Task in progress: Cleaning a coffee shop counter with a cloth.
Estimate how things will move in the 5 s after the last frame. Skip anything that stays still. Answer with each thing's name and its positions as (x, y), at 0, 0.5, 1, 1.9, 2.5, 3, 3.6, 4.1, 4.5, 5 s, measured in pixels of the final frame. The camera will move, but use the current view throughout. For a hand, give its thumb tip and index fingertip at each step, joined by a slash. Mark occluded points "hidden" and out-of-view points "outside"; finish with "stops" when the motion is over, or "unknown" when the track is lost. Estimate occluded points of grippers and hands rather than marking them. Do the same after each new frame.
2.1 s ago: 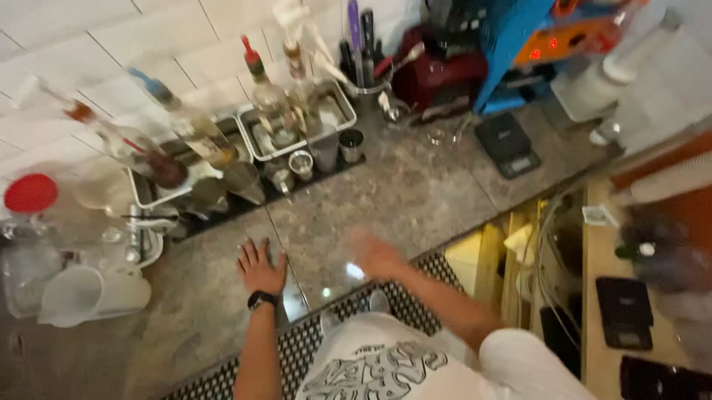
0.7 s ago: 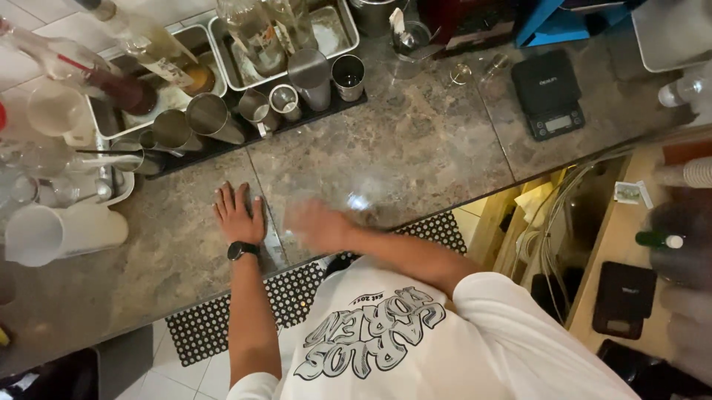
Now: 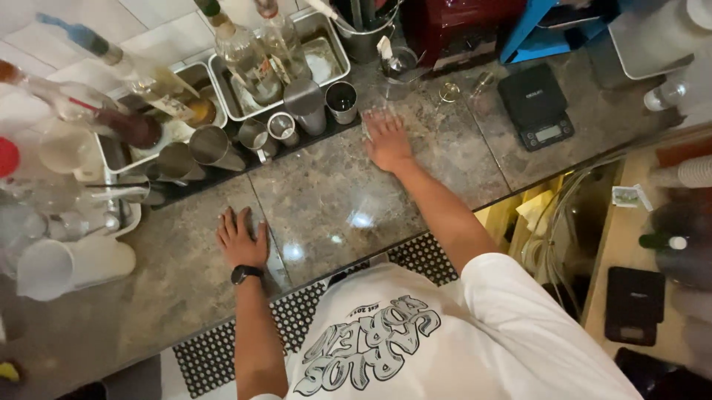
small green checked cloth: (383, 124) (399, 139) (401, 205) (436, 166) (323, 240) (278, 267) (283, 193) (292, 244) (398, 171) (390, 209)
left hand: (267, 223)/(248, 209) (266, 225)/(249, 210) (266, 226)/(249, 209) (263, 222)/(246, 207) (261, 223)/(242, 208) (244, 227)/(244, 217) (250, 233)/(238, 217) (245, 236)/(236, 223) (253, 234)/(237, 221) (244, 229)/(235, 218)
right hand: (365, 140)/(364, 114) (384, 150)/(386, 126) (386, 220)/(382, 194) (417, 170)/(424, 147) (316, 256)/(307, 232) (274, 289)/(261, 271) (267, 205)/(266, 181) (283, 263)/(271, 239) (378, 164)/(396, 148) (374, 221)/(387, 206)

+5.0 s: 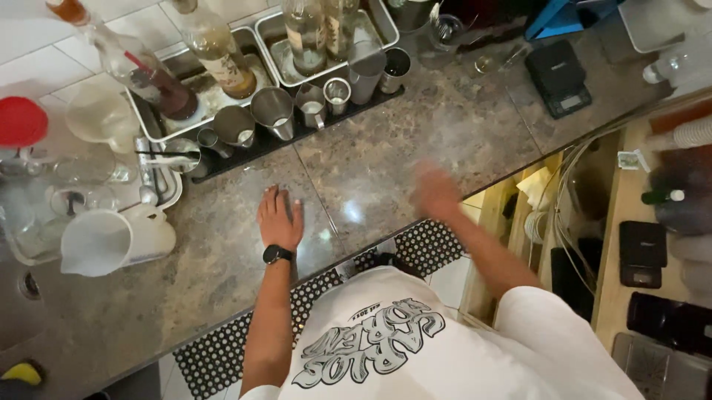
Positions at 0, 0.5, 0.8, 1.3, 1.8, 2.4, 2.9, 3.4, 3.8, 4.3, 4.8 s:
small green checked cloth: (429, 180) (367, 199) (395, 138) (456, 180) (492, 131) (463, 154) (426, 191) (513, 143) (429, 175) (462, 160) (462, 162)
left hand: (298, 201)/(287, 191) (307, 205)/(292, 193) (310, 208)/(287, 192) (319, 196)/(295, 184) (319, 203)/(296, 190) (319, 206)/(299, 192) (321, 199)/(301, 186) (321, 200)/(301, 189) (323, 204)/(299, 190) (317, 203)/(293, 186) (317, 206)/(296, 194)
right hand: (414, 192)/(425, 178) (352, 214)/(350, 190) (380, 150)/(375, 127) (436, 190)/(441, 168) (475, 141)/(483, 116) (453, 164)/(448, 143) (419, 216)/(409, 193) (494, 154)/(509, 125) (420, 194)/(410, 169) (442, 170)/(452, 141) (443, 172)/(449, 143)

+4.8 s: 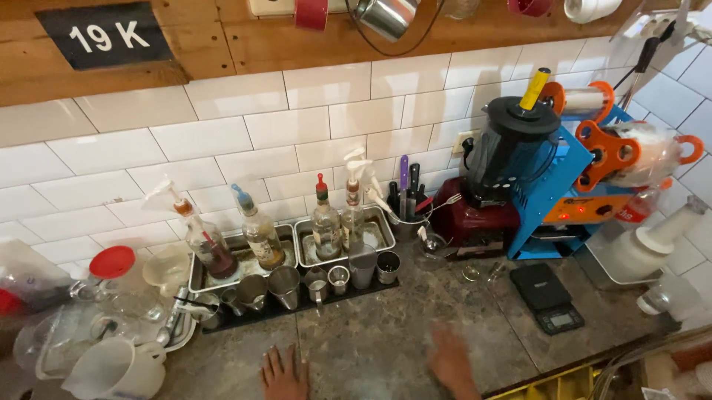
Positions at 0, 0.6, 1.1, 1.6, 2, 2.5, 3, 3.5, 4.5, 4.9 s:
small green checked cloth: (445, 341) (415, 327) (430, 320) (432, 323) (437, 356) (403, 340) (431, 317) (457, 328) (415, 357) (436, 321)
right hand: (428, 349)/(433, 321) (407, 335)/(401, 312) (411, 324)/(422, 302) (418, 334)/(423, 305) (417, 379)/(413, 340) (391, 357)/(390, 328) (415, 324)/(421, 301) (441, 334)/(450, 311) (406, 382)/(398, 352) (420, 330)/(429, 305)

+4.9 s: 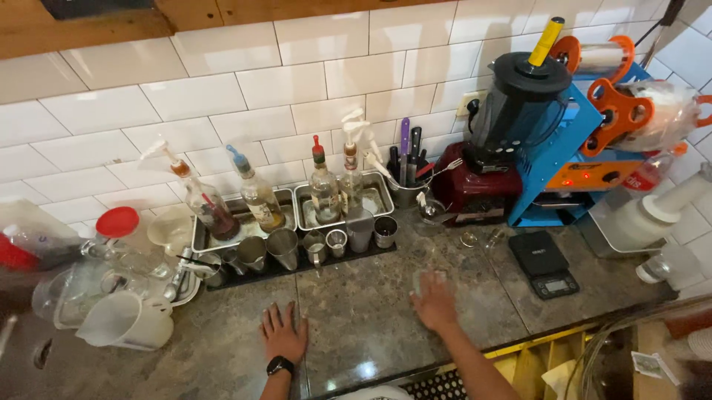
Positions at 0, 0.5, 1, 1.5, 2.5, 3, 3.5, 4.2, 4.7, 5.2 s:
small green checked cloth: (429, 287) (427, 280) (454, 293) (438, 325) (445, 290) (447, 306) (399, 340) (408, 337) (396, 317) (457, 293)
right hand: (413, 294)/(424, 272) (411, 287)/(421, 266) (438, 299)/(450, 276) (421, 341)/(423, 311) (427, 290)/(444, 272) (428, 316)/(436, 291) (391, 357)/(384, 330) (387, 347)/(392, 326) (379, 331)/(384, 303) (436, 295)/(452, 275)

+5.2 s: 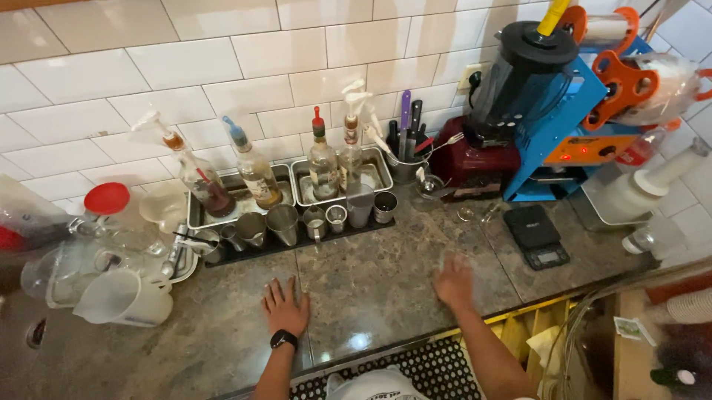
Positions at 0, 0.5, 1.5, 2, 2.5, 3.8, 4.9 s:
small green checked cloth: (455, 269) (444, 301) (435, 273) (466, 290) (423, 310) (395, 316) (429, 269)
right hand: (434, 271)/(450, 251) (423, 311)/(429, 283) (417, 275)/(432, 252) (449, 290)/(465, 271) (411, 330)/(409, 304) (384, 340)/(380, 314) (407, 274)/(421, 256)

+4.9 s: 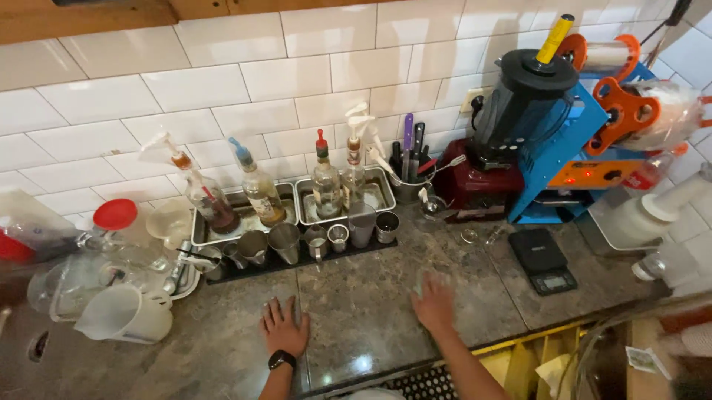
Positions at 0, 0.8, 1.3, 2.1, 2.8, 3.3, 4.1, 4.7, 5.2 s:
small green checked cloth: (433, 288) (409, 283) (434, 287) (401, 290) (401, 291) (355, 303) (309, 307) (316, 313) (320, 340)
left hand: (306, 314)/(290, 296) (306, 317)/(288, 298) (310, 314)/(292, 296) (308, 316)/(290, 298) (305, 316)/(288, 297) (366, 317)/(355, 290) (330, 308)/(311, 290) (340, 318)/(323, 295) (345, 345)/(333, 320)
right hand: (410, 293)/(425, 274) (381, 290)/(398, 264) (417, 295)/(427, 271) (386, 300)/(391, 278) (387, 285)/(384, 283) (448, 302)/(462, 290) (466, 312)/(484, 296) (465, 317)/(475, 295) (463, 311)/(473, 290)

